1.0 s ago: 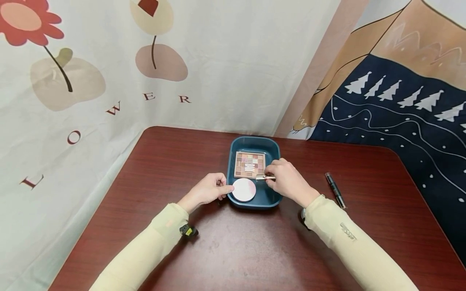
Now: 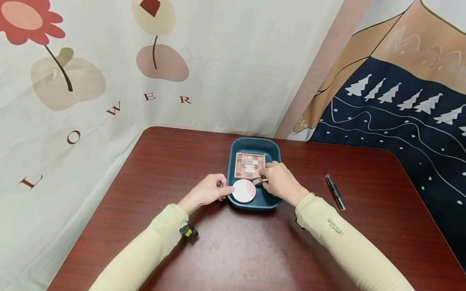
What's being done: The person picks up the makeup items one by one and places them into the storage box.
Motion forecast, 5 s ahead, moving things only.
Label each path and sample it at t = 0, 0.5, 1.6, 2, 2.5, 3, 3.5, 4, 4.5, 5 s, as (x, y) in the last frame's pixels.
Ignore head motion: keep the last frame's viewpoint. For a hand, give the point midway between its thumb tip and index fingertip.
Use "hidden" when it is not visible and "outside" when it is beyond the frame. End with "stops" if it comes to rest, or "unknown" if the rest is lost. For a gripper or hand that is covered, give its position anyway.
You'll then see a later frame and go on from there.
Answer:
small round silver-lidded jar: (311, 217) (311, 217) (311, 217) (311, 217) (311, 217) (312, 215) (311, 214) (308, 209) (304, 199) (297, 191)
right hand: (256, 180) (256, 179) (282, 180) (288, 189) (292, 201) (296, 214) (299, 216) (297, 208) (294, 197) (287, 188)

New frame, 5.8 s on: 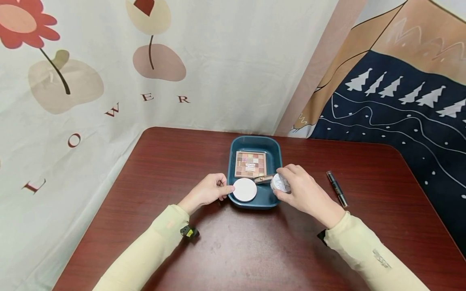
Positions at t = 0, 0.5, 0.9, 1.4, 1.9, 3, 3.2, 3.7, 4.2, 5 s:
small round silver-lidded jar: (280, 184) (272, 186) (267, 189) (263, 190) (262, 192) (264, 194) stops
right hand: (270, 182) (261, 184) (255, 187) (252, 192) (252, 193) (253, 196) (253, 196) (257, 191) (271, 187) (302, 179)

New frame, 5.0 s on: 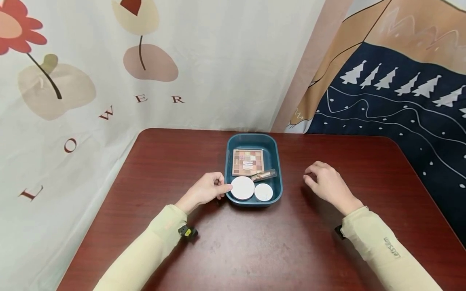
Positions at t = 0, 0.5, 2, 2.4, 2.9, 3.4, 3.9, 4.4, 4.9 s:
black makeup stick: hidden hidden (333, 180) (330, 179) (323, 175) (314, 170) (303, 165) (293, 162) (283, 160)
right hand: (299, 176) (313, 175) (326, 179) (323, 178) (317, 174) (308, 170) (297, 165) (288, 163) (277, 161)

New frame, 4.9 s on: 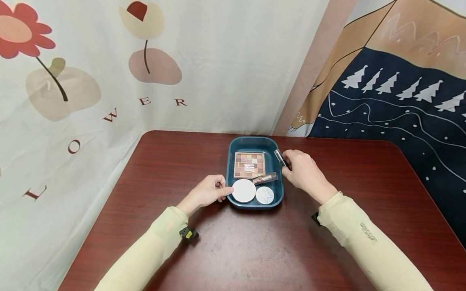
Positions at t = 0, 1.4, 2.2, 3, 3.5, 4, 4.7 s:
black makeup stick: (284, 163) (259, 177) (255, 183) (248, 184) (248, 186) (249, 186) (252, 186)
right hand: (278, 164) (250, 176) (244, 179) (238, 176) (236, 173) (236, 173) (244, 167)

